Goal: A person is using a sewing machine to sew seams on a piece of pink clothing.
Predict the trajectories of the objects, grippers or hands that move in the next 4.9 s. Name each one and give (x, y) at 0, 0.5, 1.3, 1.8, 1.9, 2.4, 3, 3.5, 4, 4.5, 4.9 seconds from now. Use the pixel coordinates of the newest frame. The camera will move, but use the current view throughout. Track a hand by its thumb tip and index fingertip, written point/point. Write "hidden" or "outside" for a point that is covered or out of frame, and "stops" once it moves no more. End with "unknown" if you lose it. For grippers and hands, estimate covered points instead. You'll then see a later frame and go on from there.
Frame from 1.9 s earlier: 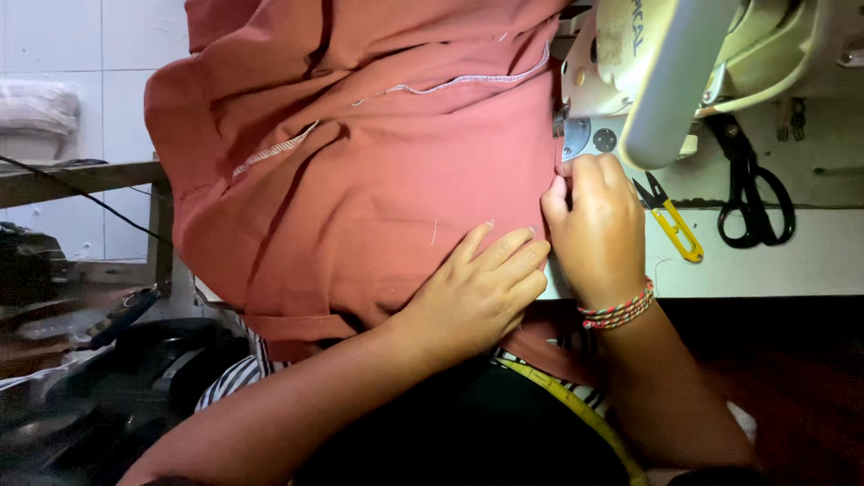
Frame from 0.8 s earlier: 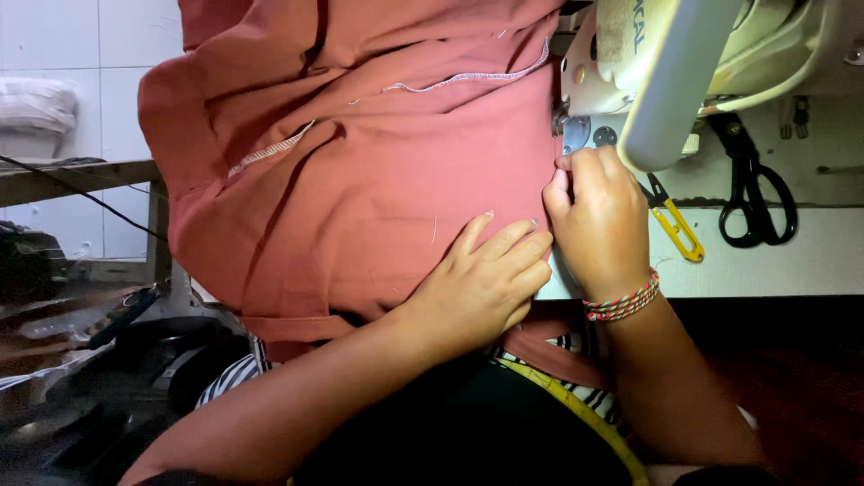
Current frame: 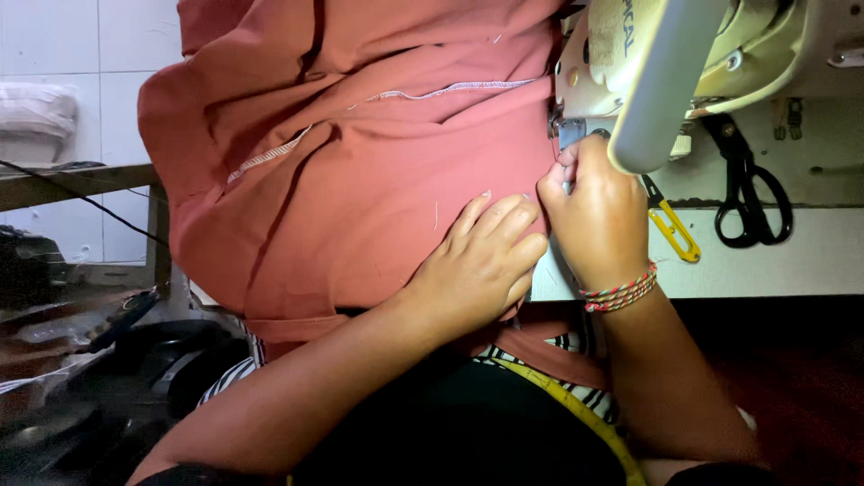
left hand: (528, 260)/(532, 249) (531, 258)/(536, 246) (532, 222)/(544, 197) (509, 299)/(529, 260) (504, 298)/(525, 264) (480, 291)/(503, 263) (485, 295)/(500, 271) (495, 313)/(530, 267) (512, 293)/(509, 287) (510, 286)/(524, 266) (513, 283)/(525, 262)
right hand: (561, 171)/(571, 166) (568, 202)/(557, 183) (583, 182)/(567, 158) (565, 193)/(539, 187) (552, 200)/(536, 194) (546, 227)/(536, 221) (531, 250)/(526, 243) (543, 255)/(544, 253) (554, 192)/(575, 184) (562, 188)/(567, 189) (559, 180)/(567, 181)

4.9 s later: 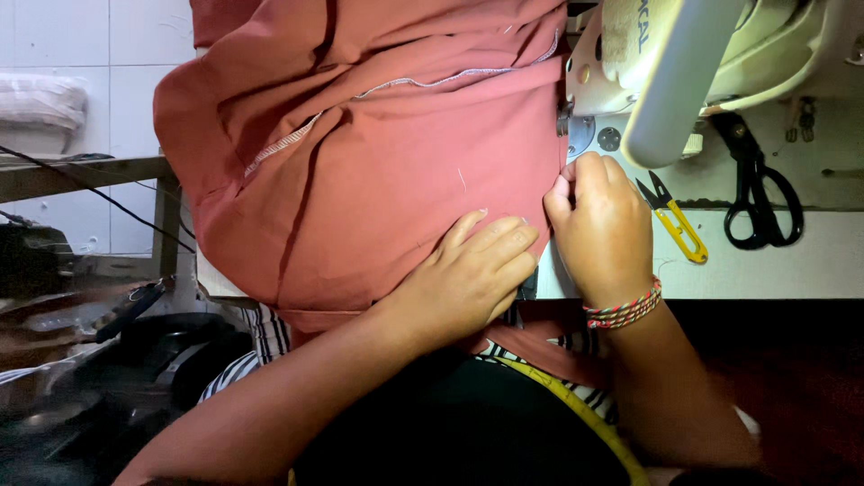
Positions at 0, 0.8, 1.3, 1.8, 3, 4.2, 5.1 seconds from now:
left hand: (518, 280)/(531, 259) (527, 243)/(535, 234) (533, 238)/(539, 230) (540, 220)/(545, 210) (547, 206)/(553, 184) (474, 293)/(493, 267) (505, 311)/(519, 285)
right hand: (566, 178)/(574, 180) (570, 188)/(559, 174) (571, 189)/(560, 169) (558, 165)/(574, 153) (572, 173)/(565, 148) (542, 228)/(537, 218) (546, 263)/(548, 252)

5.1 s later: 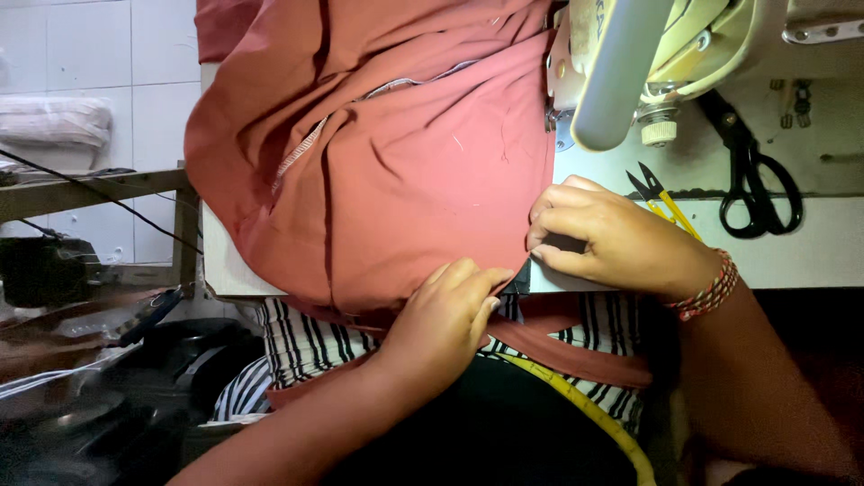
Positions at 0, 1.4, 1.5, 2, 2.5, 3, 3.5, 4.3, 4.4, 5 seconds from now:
pink garment: (381, 151) (384, 150) (384, 150) (383, 148) (384, 141) (383, 137) (387, 130) (390, 135) (391, 132) (388, 141)
left hand: (496, 303)/(510, 277) (511, 285)/(516, 270) (512, 285)/(516, 271) (513, 270)/(514, 258) (517, 255)/(518, 245) (521, 244)/(522, 236) (538, 218)/(540, 198) (546, 276)/(561, 248) (537, 280)/(551, 253) (481, 321)/(499, 274)
right hand: (536, 255)/(538, 244) (557, 173)/(565, 170) (557, 173)/(564, 170) (558, 156)/(564, 157) (549, 170)/(558, 159) (563, 188)/(552, 172) (569, 167)/(554, 142) (491, 343)/(496, 341) (479, 348)/(482, 345) (512, 314)/(519, 315)

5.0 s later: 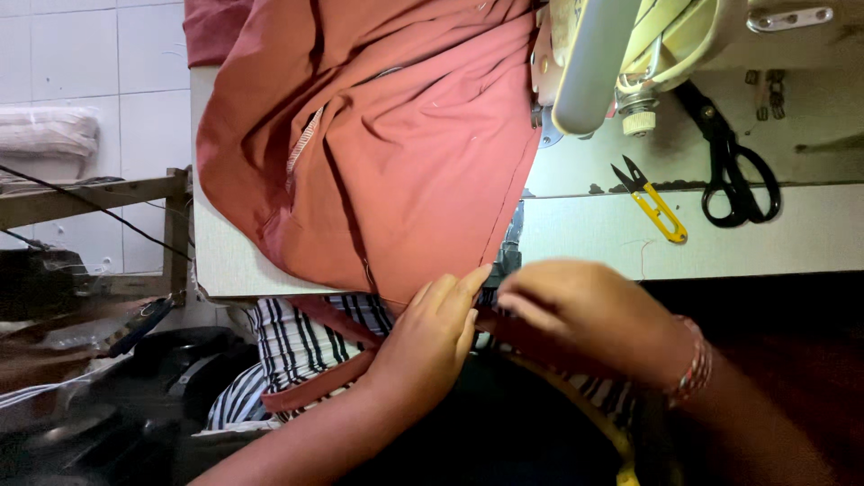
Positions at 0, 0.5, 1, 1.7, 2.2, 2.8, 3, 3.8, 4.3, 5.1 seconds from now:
pink garment: (377, 140) (380, 139) (389, 141) (389, 140) (387, 142) (390, 138) (388, 135) (389, 133) (391, 125) (366, 154)
left hand: (472, 315)/(489, 268) (478, 319)/(490, 272) (498, 326)/(516, 285) (509, 289)/(510, 285) (509, 289)/(521, 268) (518, 254)/(523, 239) (513, 251)/(520, 239) (520, 231)/(524, 219) (527, 203)/(529, 185) (345, 265)/(337, 228)
right hand: (502, 306)/(509, 309) (516, 233)/(507, 228) (530, 240)/(534, 245) (534, 169)/(556, 158) (541, 166)/(548, 165) (547, 157)/(550, 144) (533, 163)/(550, 153) (553, 170)/(537, 145) (541, 225)/(547, 219) (533, 291)/(533, 283)

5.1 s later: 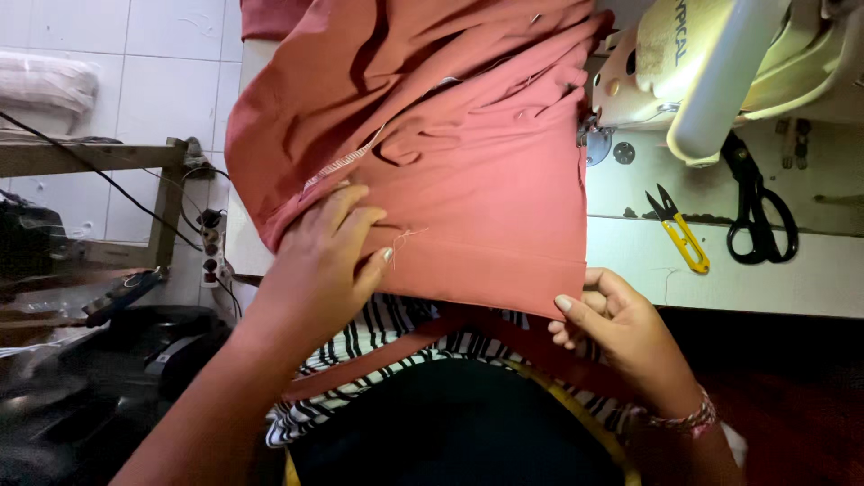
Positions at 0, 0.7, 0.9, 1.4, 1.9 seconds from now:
left hand: (385, 257)/(381, 219) (554, 269)/(570, 244) (559, 278)/(573, 226) (561, 277)/(567, 230) (564, 281)/(569, 236)
right hand: (562, 304)/(561, 296) (576, 298)/(568, 303) (602, 212)/(580, 204) (592, 208)/(575, 203) (592, 217)/(582, 207)

